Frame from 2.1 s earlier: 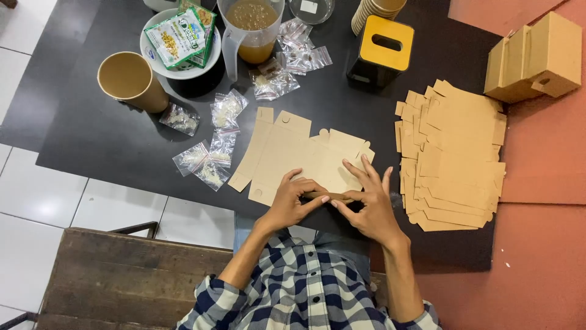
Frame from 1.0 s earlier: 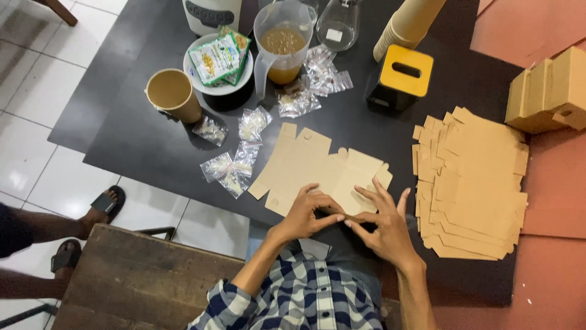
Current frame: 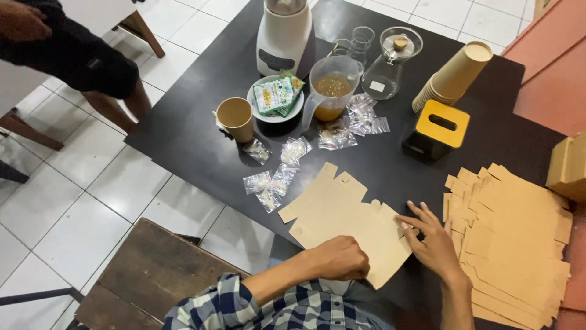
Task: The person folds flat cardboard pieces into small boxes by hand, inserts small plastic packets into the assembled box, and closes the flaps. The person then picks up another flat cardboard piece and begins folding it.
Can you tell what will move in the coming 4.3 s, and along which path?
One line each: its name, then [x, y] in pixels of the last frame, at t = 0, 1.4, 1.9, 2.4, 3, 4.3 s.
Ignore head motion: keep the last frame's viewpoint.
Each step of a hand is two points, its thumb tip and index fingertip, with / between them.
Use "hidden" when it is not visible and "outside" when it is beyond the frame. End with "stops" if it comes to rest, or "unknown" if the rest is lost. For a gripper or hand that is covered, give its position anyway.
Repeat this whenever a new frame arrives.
brown cardboard box blank: [348, 223] [378, 208] [366, 203] [370, 204] [378, 211] [381, 215]
left hand: [365, 270]/[360, 272] [343, 221]/[350, 207] [322, 233]/[327, 230] [327, 226]/[328, 220] [335, 234]/[336, 231] [340, 234]/[335, 230]
right hand: [402, 227]/[393, 220] [351, 276]/[349, 253] [337, 250]/[337, 240] [355, 225]/[352, 228] [359, 222]/[352, 229] [350, 224]/[345, 227]

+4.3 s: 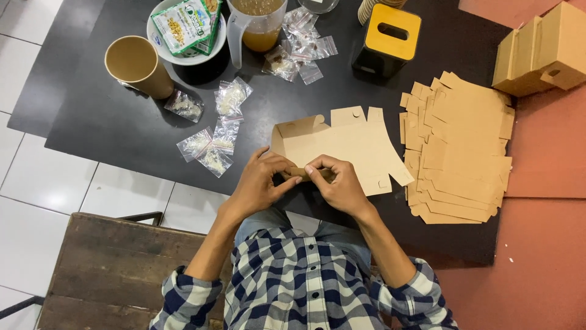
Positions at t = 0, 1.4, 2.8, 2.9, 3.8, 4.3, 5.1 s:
brown cardboard box blank: [339, 151] [343, 147] [332, 130] [302, 144] [307, 154] [309, 153] [311, 152]
left hand: [299, 181]/[293, 178] [297, 171]/[289, 179] [327, 194]/[338, 162] [326, 194]/[335, 174] [321, 199]/[334, 179] [325, 179]/[326, 159] [337, 178]/[331, 162]
right hand: [308, 168]/[303, 173] [372, 160]/[360, 156] [346, 169]/[347, 151] [333, 176]/[326, 156] [342, 170]/[340, 172] [342, 168]/[347, 168] [344, 168]/[351, 172]

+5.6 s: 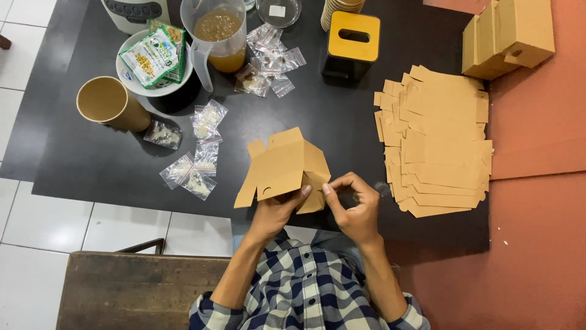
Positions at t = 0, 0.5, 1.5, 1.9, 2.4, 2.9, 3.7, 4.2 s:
brown cardboard box blank: [286, 170] [286, 174] [293, 177] [300, 166] [279, 130] [293, 111] [292, 119] [298, 123]
left hand: [312, 191]/[300, 172] [309, 198]/[312, 185] [304, 209]/[318, 201] [316, 237]/[318, 185] [307, 149]/[311, 140] [316, 103]/[310, 104] [316, 103]/[313, 104] [322, 115]/[317, 112]
right hand: [325, 183]/[327, 188] [324, 193]/[326, 167] [313, 211]/[336, 180] [336, 168]/[329, 160] [315, 90]/[299, 105] [333, 105]/[337, 94] [328, 110]/[326, 109] [334, 104]/[335, 103]

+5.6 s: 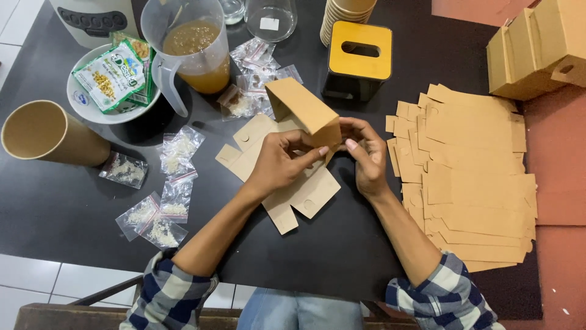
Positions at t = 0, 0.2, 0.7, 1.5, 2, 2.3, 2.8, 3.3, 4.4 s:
brown cardboard box blank: [288, 151] [286, 167] [306, 174] [308, 123] [312, 129] [322, 129] [315, 114] [304, 123] [302, 134]
left hand: [328, 154]/[321, 151] [332, 157]/[323, 156] [327, 217]/[334, 221] [256, 152]/[266, 152] [383, 116]/[358, 152] [362, 130]/[357, 125] [343, 142]/[341, 135] [342, 145]/[342, 138] [349, 151]/[346, 144]
right hand: [347, 137]/[339, 117] [354, 134]/[332, 127] [369, 114]/[331, 120] [362, 125]/[362, 116] [356, 135]/[353, 133] [366, 127]/[359, 138] [364, 137]/[371, 131] [361, 139]/[359, 136] [358, 148]/[357, 141]

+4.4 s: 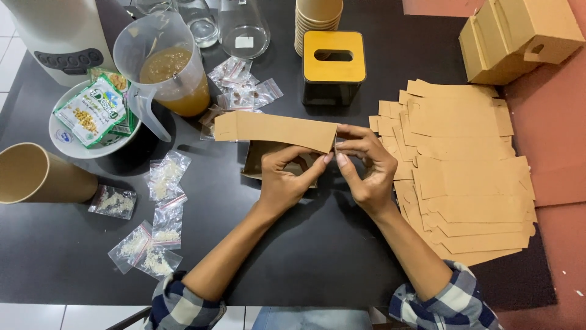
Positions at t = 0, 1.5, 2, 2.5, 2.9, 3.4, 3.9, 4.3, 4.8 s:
brown cardboard box blank: [282, 145] [304, 143] [310, 143] [330, 147] [342, 133] [349, 137] [360, 143] stops
right hand: [339, 152]/[337, 146] [348, 151]/[361, 117] [352, 149]/[366, 116] [380, 128]/[388, 113] [389, 117]/[395, 108] [339, 154]/[336, 150] [332, 157]/[334, 157] [342, 139]/[347, 143] [336, 145]/[339, 145]

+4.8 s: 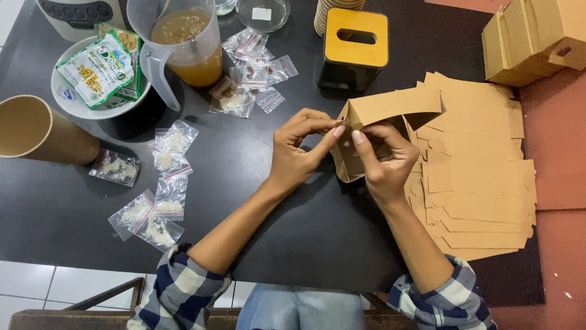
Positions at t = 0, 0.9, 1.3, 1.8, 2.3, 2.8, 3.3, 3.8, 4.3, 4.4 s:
brown cardboard box blank: [383, 128] [384, 131] [384, 131] [385, 131] [371, 139] [377, 134] [374, 138] [377, 134] [380, 142] [379, 141]
left hand: [341, 130]/[341, 120] [343, 131]/[345, 125] [342, 130]/[345, 124] [347, 139]/[343, 119] [345, 155]/[356, 117] [340, 139]/[358, 125] [336, 144]/[360, 126] [338, 140]/[336, 110] [335, 138]/[346, 108] [333, 137]/[340, 106]
right hand: [354, 131]/[356, 132] [355, 134]/[357, 132] [346, 137]/[353, 131] [353, 137]/[354, 135] [339, 151]/[337, 152] [351, 138]/[347, 141] [338, 148]/[340, 143] [353, 143]/[355, 130] [352, 136]/[343, 144] [349, 135]/[340, 138]

